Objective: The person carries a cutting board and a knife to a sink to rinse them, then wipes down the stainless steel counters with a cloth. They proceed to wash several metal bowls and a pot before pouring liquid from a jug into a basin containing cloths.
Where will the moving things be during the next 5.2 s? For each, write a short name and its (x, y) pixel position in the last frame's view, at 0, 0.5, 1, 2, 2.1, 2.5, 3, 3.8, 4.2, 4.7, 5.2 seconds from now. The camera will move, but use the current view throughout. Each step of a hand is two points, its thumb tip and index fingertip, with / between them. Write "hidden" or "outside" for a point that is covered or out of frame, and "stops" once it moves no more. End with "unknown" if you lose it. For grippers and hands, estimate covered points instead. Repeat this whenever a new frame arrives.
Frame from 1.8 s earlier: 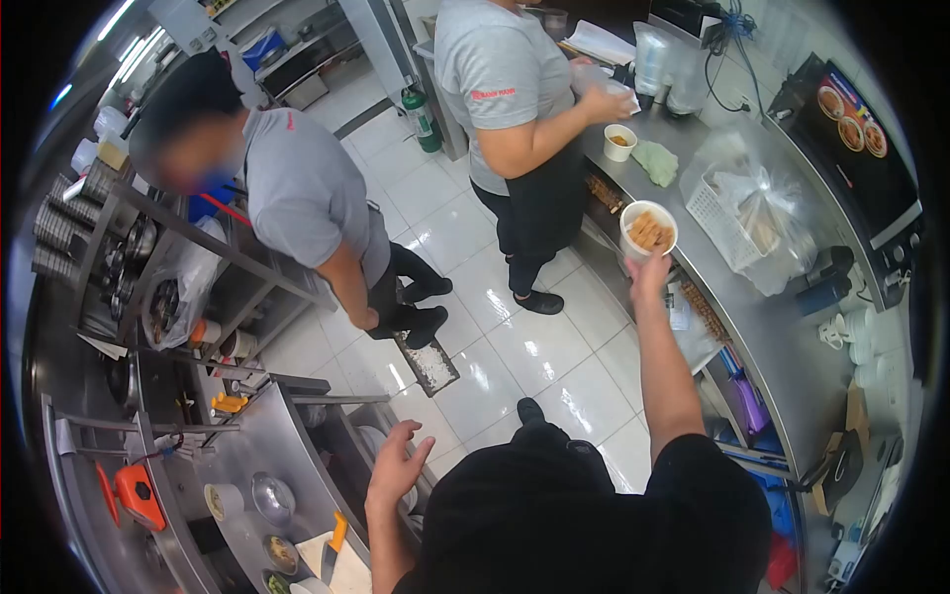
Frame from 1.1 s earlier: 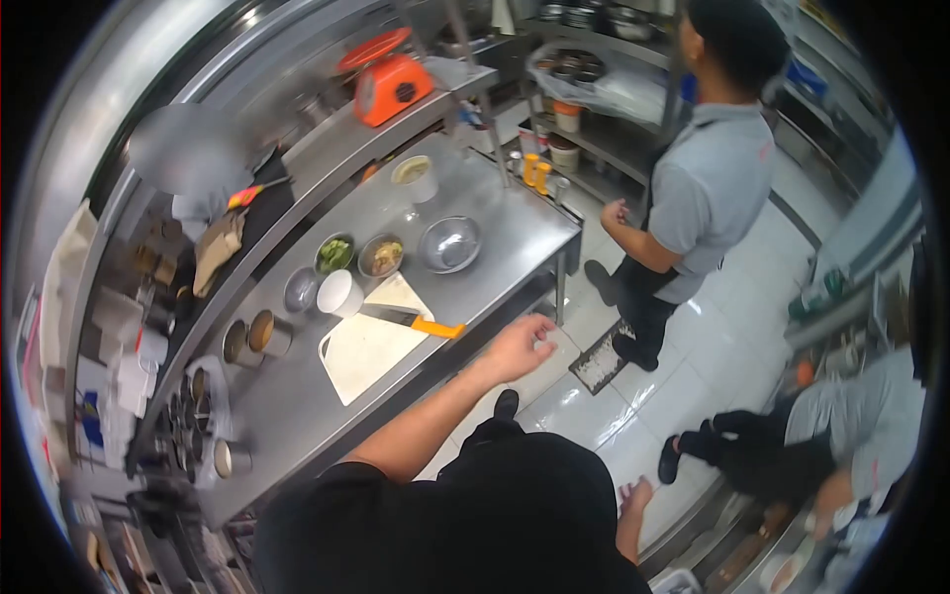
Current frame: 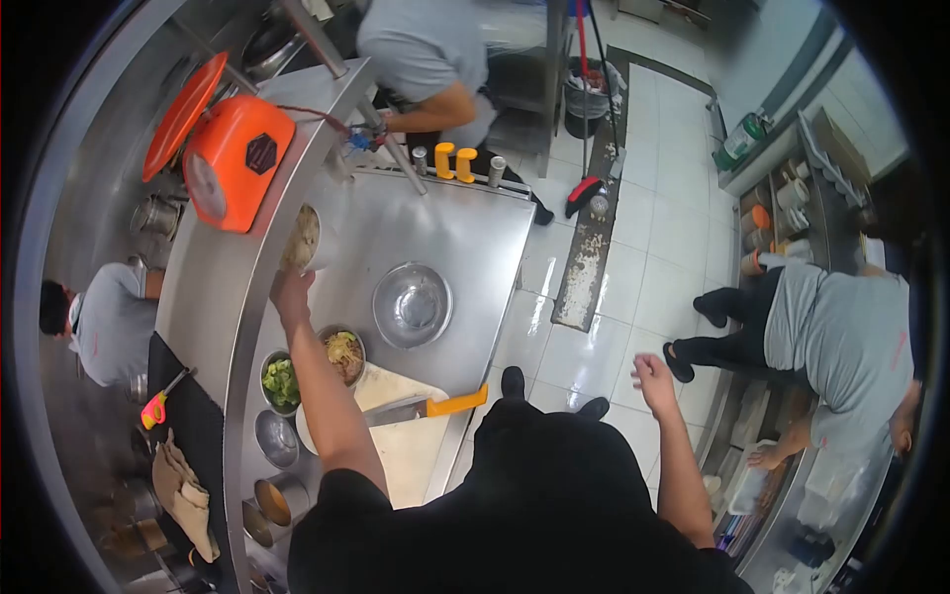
white paper bowl of noodles: (301, 241) (609, 325) (727, 448) (796, 538) (796, 538) hidden hidden hidden hidden hidden hidden
empty steel mixing bowl: (411, 304) (411, 304) (411, 304) (411, 304) (411, 304) (411, 304) (411, 304) (421, 296) (436, 260) (420, 257) (420, 257)
chef's knife with orange handle: (425, 408) (425, 408) (425, 408) (425, 408) (425, 408) (425, 408) (425, 408) (425, 408) (425, 408) (418, 410) (406, 414)
left hand: (294, 261)/(298, 266) (561, 328)/(561, 334) (724, 431)/(718, 420) (605, 367)/(598, 355) (588, 374)/(574, 366) (549, 394)/(531, 394) (553, 356)/(548, 374) (411, 322)/(405, 325) (436, 277)/(432, 290) (460, 399)/(457, 414) (398, 482)/(397, 489)
right hand: (637, 362)/(634, 358) (664, 357)/(655, 325) (736, 474)/(732, 458) (670, 450)/(661, 455) (670, 449)/(660, 453) (703, 384)/(698, 389) (673, 341)/(670, 346) (675, 260)/(673, 265) (680, 265)/(679, 264) (587, 229)/(586, 227) (453, 415)/(418, 401)

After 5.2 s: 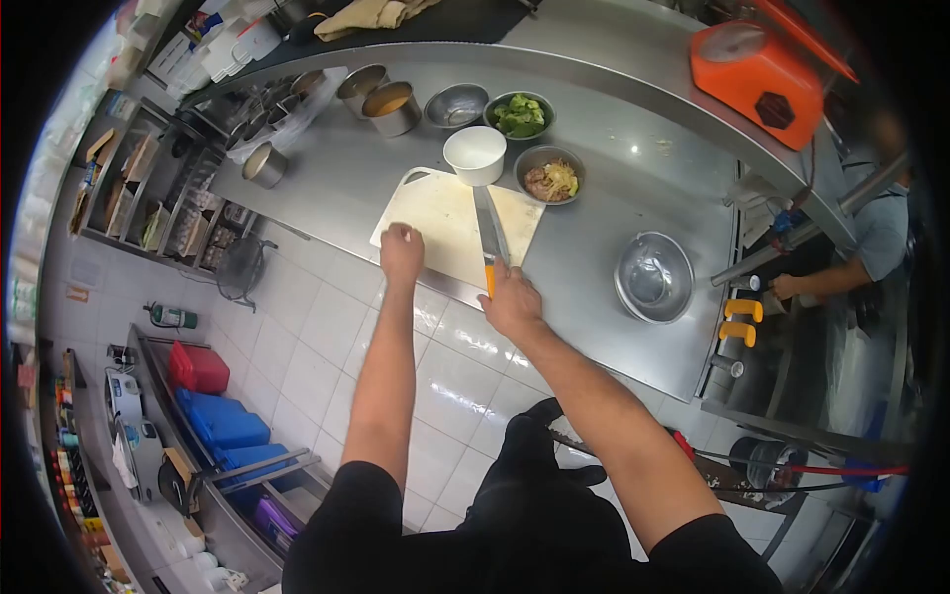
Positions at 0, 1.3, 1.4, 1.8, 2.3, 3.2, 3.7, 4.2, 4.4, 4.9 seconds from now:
chef's knife with orange handle: (488, 245) (614, 437) (627, 455) (669, 540) (724, 578) (768, 586) outside hidden hidden hidden
white plastic cutting board: (453, 226) (423, 262) (417, 284) (679, 467) (781, 562) (834, 571) hidden hidden hidden hidden
left hand: (415, 231)/(406, 229) (338, 224)/(348, 224) (322, 235)/(333, 231) (702, 430)/(688, 405) (815, 531)/(810, 520) unknown
right hand: (486, 297)/(504, 260) (639, 500)/(644, 477) (648, 510)/(654, 497) (668, 560)/(664, 563) outside outside outside unknown

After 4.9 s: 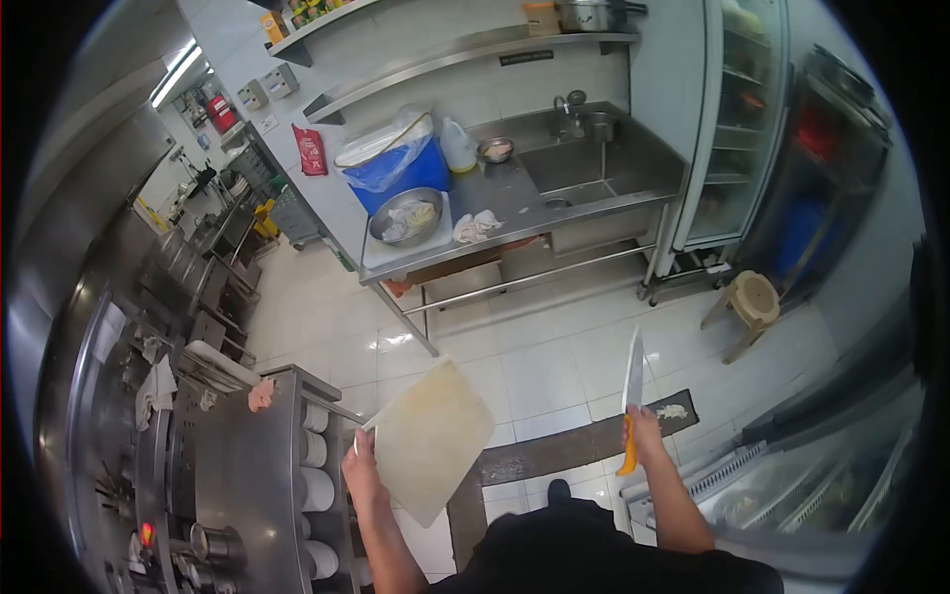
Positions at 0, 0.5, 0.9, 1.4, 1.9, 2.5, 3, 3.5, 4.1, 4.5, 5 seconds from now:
chef's knife with orange handle: (632, 398) (562, 255) (611, 189) (609, 153) (613, 161) (614, 174) (585, 161) (580, 157) (587, 142) (598, 144) (517, 179)
white plastic cutting board: (427, 440) (452, 289) (519, 201) (572, 195) (589, 195) stops
left hand: (358, 432)/(377, 433) (377, 291)/(392, 307) (473, 165)/(485, 171) (547, 159)/(552, 164) (565, 158)/(556, 146) (577, 149)/(575, 144) (579, 163)/(577, 176) (574, 159)/(574, 161) (571, 151)/(572, 154) (552, 165)/(553, 168) (489, 247)/(489, 249)
right hand: (629, 407)/(628, 414) (564, 257)/(565, 268) (612, 193)/(612, 202) (609, 153)/(610, 160) (614, 161)/(617, 169) (615, 172)/(619, 177) (595, 165)/(593, 163) (597, 150)/(592, 149) (603, 147)/(598, 144) (620, 150)/(614, 147) (548, 166)/(540, 170)

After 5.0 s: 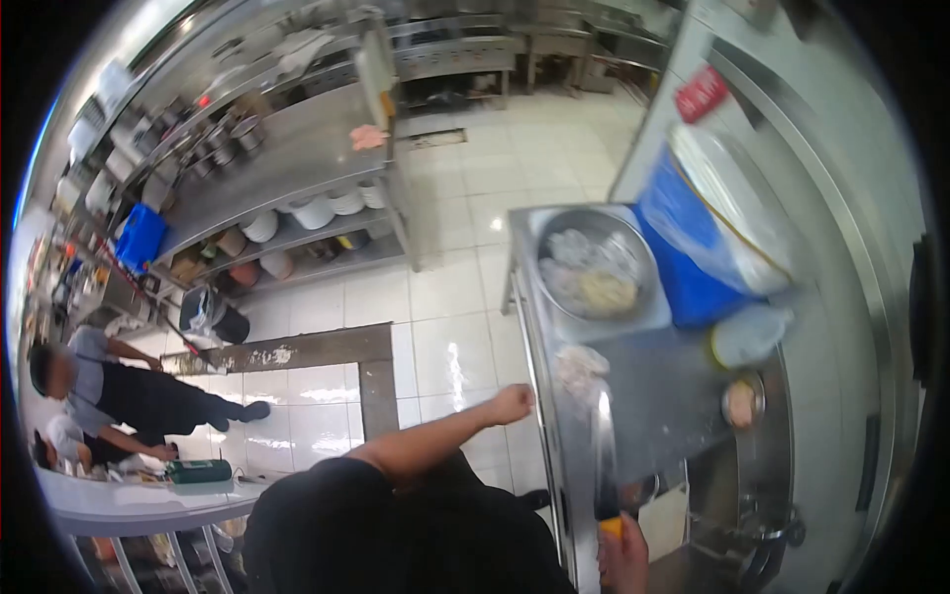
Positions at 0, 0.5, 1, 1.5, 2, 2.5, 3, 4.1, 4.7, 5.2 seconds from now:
chef's knife with orange handle: (606, 475) (396, 182) (383, 140) (384, 126) (384, 126) hidden hidden hidden hidden hidden
blue-grey sponge: (751, 560) (751, 560) (751, 560) (751, 560) (751, 560) (751, 549) (694, 548) (680, 512) (669, 513) (644, 549)
left hand: (528, 405)/(528, 405) (350, 397)/(351, 407) (347, 430)/(348, 433) (357, 423)/(352, 423) (475, 421)/(477, 424) (654, 517)/(654, 505) (676, 516)/(667, 510) (662, 529)/(663, 524) (678, 504)/(665, 509) (694, 508)/(682, 515)
right hand: (607, 538)/(611, 519) (388, 188)/(388, 191) (375, 141)/(377, 143) (366, 277)/(367, 271) (687, 522)/(689, 520) (747, 556)/(754, 551) (692, 549)/(697, 552) (688, 515)/(690, 514) (673, 520)/(675, 520) (649, 552)/(650, 553)

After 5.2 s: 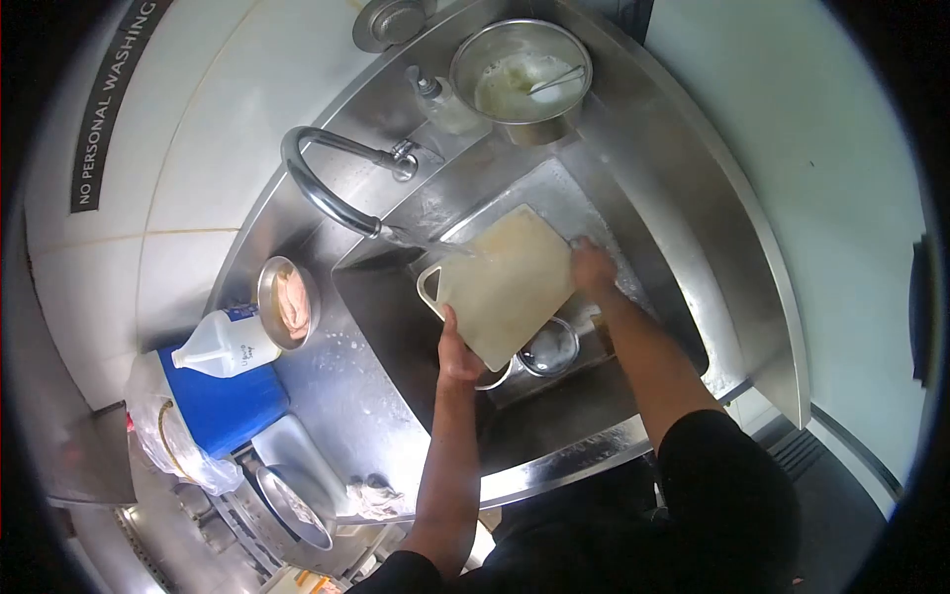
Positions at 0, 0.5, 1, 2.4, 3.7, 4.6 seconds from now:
white plastic cutting board: (502, 285) (509, 265) (523, 236) (377, 378) (493, 410) (680, 392)
blue-grey sponge: (580, 245) (480, 335) (469, 76) (512, 84) stops
chrome faucet handle: (404, 157) (404, 157) (404, 157) (405, 162) (335, 341) (413, 161)
left hand: (446, 305)/(476, 291) (456, 279)/(475, 281) (467, 230)/(485, 230) (297, 410)/(318, 406) (367, 507)/(387, 492) (431, 148)/(440, 153)
right hand: (576, 257)/(581, 246) (480, 338)/(484, 319) (451, 129)/(450, 102) (423, 160)/(425, 147) (647, 401)/(603, 364) (653, 368)/(630, 380)

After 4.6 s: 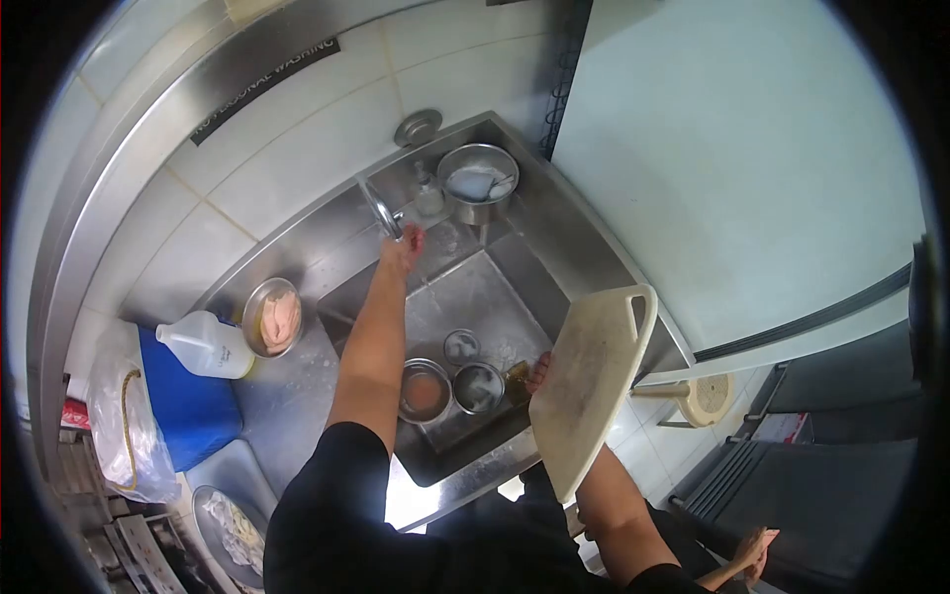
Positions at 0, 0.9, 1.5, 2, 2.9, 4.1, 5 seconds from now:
white plastic cutting board: (591, 386) (592, 413) (547, 388) (479, 366) (778, 429) hidden hidden
left hand: (410, 220)/(415, 225) (401, 226)/(410, 224) (434, 311)/(448, 308) (428, 424)/(435, 409) (825, 494)/(839, 451) unknown
right hand: (565, 354)/(550, 362) (562, 375)/(546, 383) (566, 341)/(534, 337) (578, 340)/(562, 343) (790, 436)/(789, 416) (902, 403)/(903, 396) unknown

